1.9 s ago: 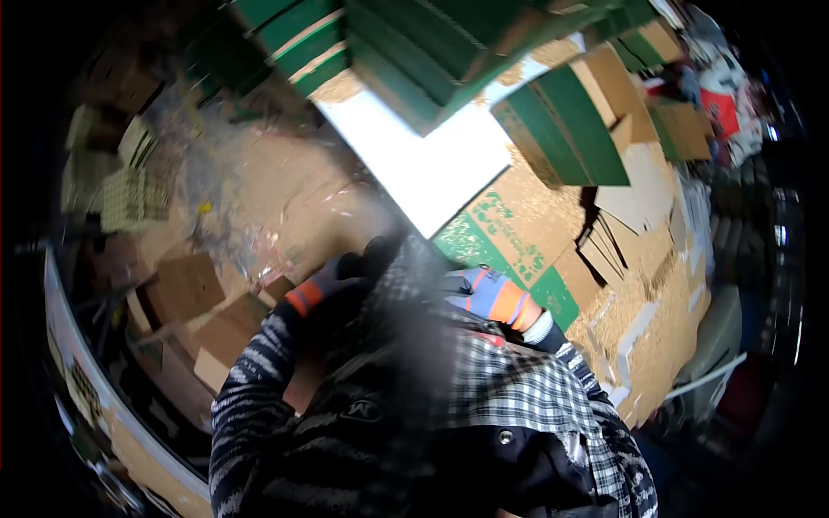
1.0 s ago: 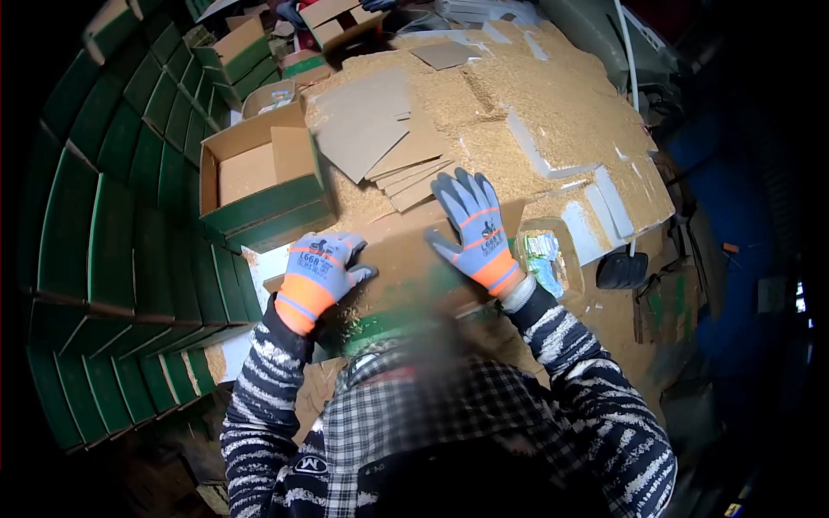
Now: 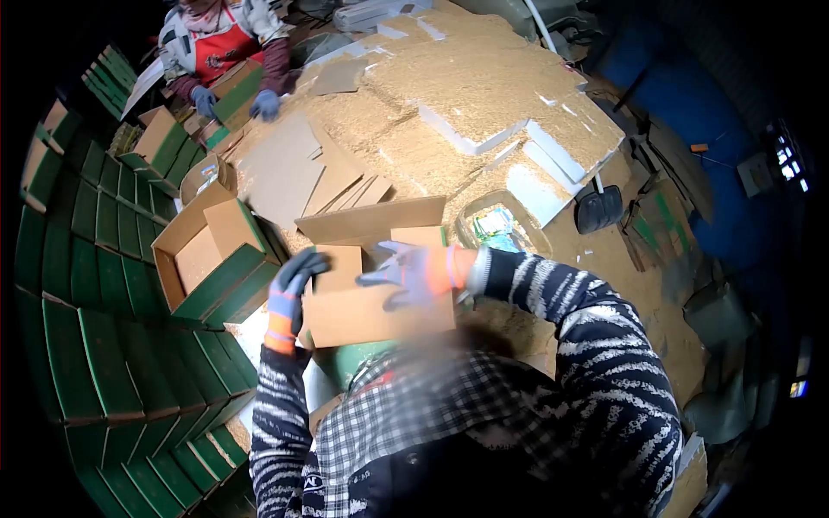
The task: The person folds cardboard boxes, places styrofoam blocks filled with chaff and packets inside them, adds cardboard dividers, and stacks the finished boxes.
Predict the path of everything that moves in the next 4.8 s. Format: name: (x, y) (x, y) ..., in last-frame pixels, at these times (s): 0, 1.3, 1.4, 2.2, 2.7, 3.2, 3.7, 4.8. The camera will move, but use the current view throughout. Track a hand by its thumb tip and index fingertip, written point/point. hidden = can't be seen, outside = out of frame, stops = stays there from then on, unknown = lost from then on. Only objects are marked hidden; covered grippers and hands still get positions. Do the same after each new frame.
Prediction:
green cardboard box: (378, 278) (360, 288) (363, 288) (372, 295) (372, 295) (372, 295) (368, 293) (352, 228)
styrofoam block with chaff: (421, 162) (477, 120) (471, 120) (372, 298) (380, 290) (380, 290) hidden hidden
cardboard divider sheet: (278, 171) (278, 171) (278, 171) (278, 171) (282, 167) (288, 179) (362, 296) (311, 239)
left hand: (307, 274)/(313, 253) (307, 302)/(283, 275) (308, 303)/(286, 275) (316, 249)/(302, 210) (286, 211)/(296, 176) (250, 245)/(238, 224) (318, 308)/(321, 303) (222, 313)/(209, 292)
right hand: (389, 309)/(361, 282) (504, 120)/(527, 103) (515, 122)/(524, 98) (407, 272)/(397, 254) (449, 199)/(448, 187) (466, 190)/(465, 185) (400, 269)/(380, 267) (381, 200)/(378, 158)

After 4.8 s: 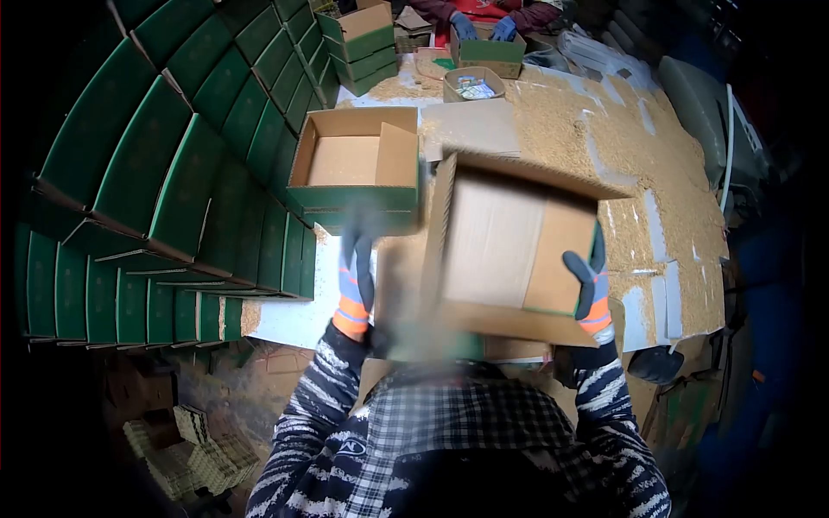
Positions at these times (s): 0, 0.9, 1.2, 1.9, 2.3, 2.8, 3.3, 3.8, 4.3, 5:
green cardboard box: (516, 253) (340, 140) stops
green cardboard box: (408, 285) (470, 303) (471, 309) (491, 303) (490, 294) (471, 280) (486, 296) (468, 291) (495, 304) (488, 305)
styrofoam block with chaff: (604, 230) (604, 230) (604, 230) (604, 230) (604, 230) (604, 230) (593, 223) (618, 228) (617, 237) (483, 311)
cardboard divider sheet: (492, 243) (325, 130) stops
left hand: (358, 238)/(354, 206) (426, 284)/(417, 252) (427, 282)/(420, 266) (468, 256)/(485, 239) (425, 253)/(437, 234) (434, 325)/(443, 296) (449, 301)/(458, 286) (412, 283)/(404, 250) (452, 271)/(445, 247) (463, 189)/(444, 165)
right hand: (567, 259)/(585, 221) (443, 364)/(435, 331) (498, 292)/(516, 252) (477, 354)/(464, 330) (488, 334)/(480, 293) (481, 334)/(478, 333) (576, 262)/(594, 276) (649, 245)/(673, 241) (674, 274)/(685, 232) (534, 307)/(536, 295)

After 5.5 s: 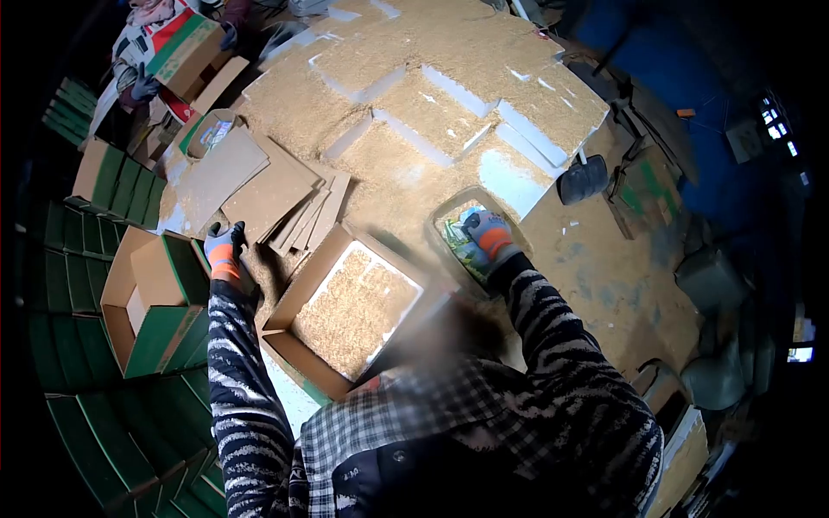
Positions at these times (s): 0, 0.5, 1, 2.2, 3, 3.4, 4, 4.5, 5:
green cardboard box: (346, 311) (343, 310) (342, 305) (183, 183) (123, 304) stops
green cardboard box: hidden hidden hidden (297, 368) (316, 324) (349, 300) (334, 327) (291, 350) (316, 344)
cardboard divider sheet: (269, 194) (215, 249) (322, 317) (143, 232) (105, 314) stops
cardboard divider sheet: (223, 175) (220, 179) (357, 217) hidden (409, 198) (396, 158) (403, 169) stops
cardboard divider sheet: hidden hidden (357, 227) hidden (378, 224) (374, 195) (400, 217) stops
small printed packet: (469, 228) (323, 318) hidden hidden hidden hidden hidden hidden hidden
left hand: (239, 221)/(219, 222) (209, 274)/(188, 257) (355, 367)/(363, 347) (136, 366)/(120, 381) (338, 344)/(333, 321) (282, 264)/(269, 251) (297, 330)/(274, 312) (255, 352)/(240, 328) (288, 342)/(285, 322)
right hand: (466, 225)/(470, 220) (369, 283)/(354, 243) (369, 312)/(339, 306) (241, 176)/(238, 134) (399, 259)/(374, 218) (375, 210)/(365, 181) (376, 331)/(352, 308) (311, 332)/(286, 324) (332, 373)/(310, 350)

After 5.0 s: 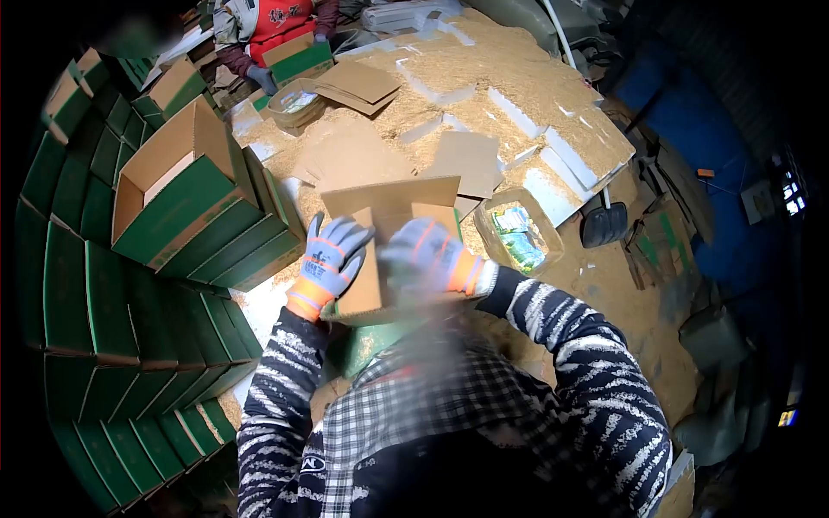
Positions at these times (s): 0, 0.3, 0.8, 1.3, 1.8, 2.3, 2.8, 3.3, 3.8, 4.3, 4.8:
green cardboard box: (392, 249) (400, 248) (378, 241) (412, 243) (391, 266) (391, 275) (391, 262) (401, 269) (401, 269) (401, 269) (395, 257)
styrofoam block with chaff: (538, 91) (538, 91) (538, 91) (535, 89) (533, 102) (453, 149) (396, 259) (404, 272) (404, 272) (404, 272) hidden
cardboard divider sheet: (464, 164) (464, 164) (464, 164) (464, 164) (464, 164) (464, 164) (464, 164) (464, 164) (469, 168) (433, 98) (399, 252)
small printed packet: hidden hidden hidden hidden hidden hidden hidden (522, 204) (511, 224) (454, 202) hidden
left hand: (354, 255)/(359, 234) (333, 251)/(341, 235) (367, 277)/(358, 241) (389, 272)/(388, 263) (343, 280)/(318, 257) (346, 262)/(324, 248) (348, 286)/(321, 250) (423, 166)/(403, 135) (457, 159)/(434, 141) (408, 142)/(419, 117) (428, 288)/(435, 268)
right hand: (398, 282)/(386, 253) (411, 277)/(376, 252) (434, 283)/(413, 273) (532, 117)/(535, 124) (563, 109)/(577, 113) (513, 140)/(502, 115) (446, 248)/(436, 240) (511, 206)/(516, 196) (510, 220)/(510, 222) (484, 206)/(479, 195) (441, 261)/(422, 264)

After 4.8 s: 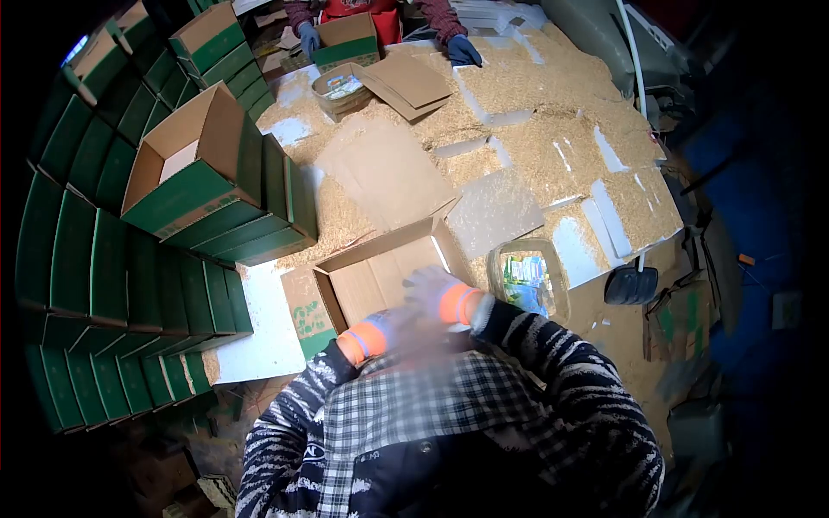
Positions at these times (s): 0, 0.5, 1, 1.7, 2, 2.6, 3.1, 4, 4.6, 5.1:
green cardboard box: (392, 278) (394, 289) (346, 80) (168, 145) stops
green cardboard box: hidden (290, 320) (290, 320) (290, 320) (360, 302) (332, 303) (384, 299) (391, 271) (410, 250) (403, 269)
cardboard divider sheet: (389, 282) (390, 289) (341, 88) hidden hidden hidden hidden hidden hidden hidden
left hand: (405, 328)/(418, 310) (360, 307)/(346, 294) (151, 236)/(129, 228) (224, 253)/(189, 249) (334, 294)/(316, 269) (301, 292)/(295, 269) (341, 272)/(350, 257) (362, 324)/(373, 288) (315, 271)/(300, 250) (343, 272)/(326, 252)
right hand: (428, 303)/(409, 299) (425, 282)/(428, 244) (413, 115)/(412, 89) (293, 174)/(302, 141) (385, 345)/(366, 330) (384, 263)/(373, 235) (378, 301)/(383, 277) (440, 295)/(428, 293) (551, 171)/(573, 184) (593, 186)/(602, 152)

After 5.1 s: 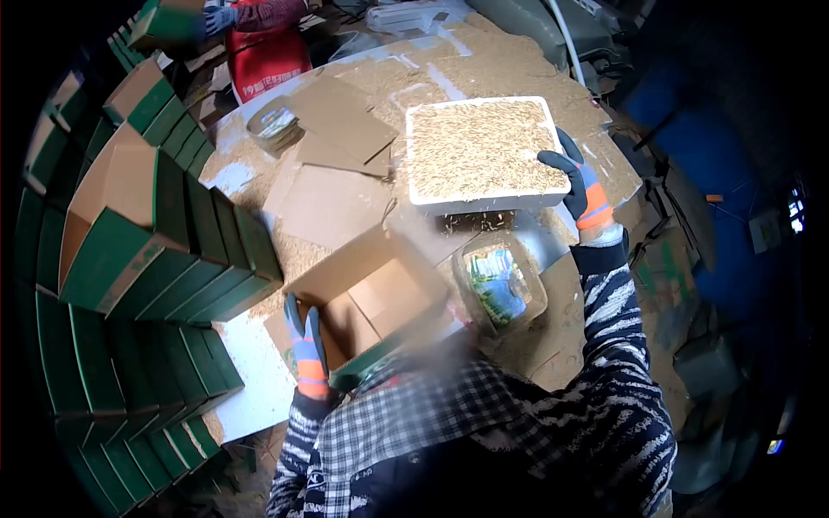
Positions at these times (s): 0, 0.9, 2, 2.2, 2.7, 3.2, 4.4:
green cardboard box: (367, 300) (374, 304) (368, 304) (368, 304) (361, 308) (351, 313) (83, 189)
styrofoam block with chaff: (486, 153) (372, 306) (372, 306) (372, 306) hidden hidden hidden
cardboard divider sheet: (330, 207) (330, 207) (333, 207) (336, 189) (364, 310) (352, 313) hidden
left hand: (312, 312)/(291, 296) (293, 304)/(271, 277) (293, 213)/(278, 203) (293, 243)/(295, 228) (302, 333)/(308, 306) (318, 330)/(324, 323) (294, 320)/(269, 298)
right hand: (540, 173)/(542, 137) (454, 264)/(460, 247) (406, 297)/(394, 271) (433, 270)/(440, 237) (389, 300)/(368, 291) (389, 298)/(385, 259) (337, 327)/(321, 296)

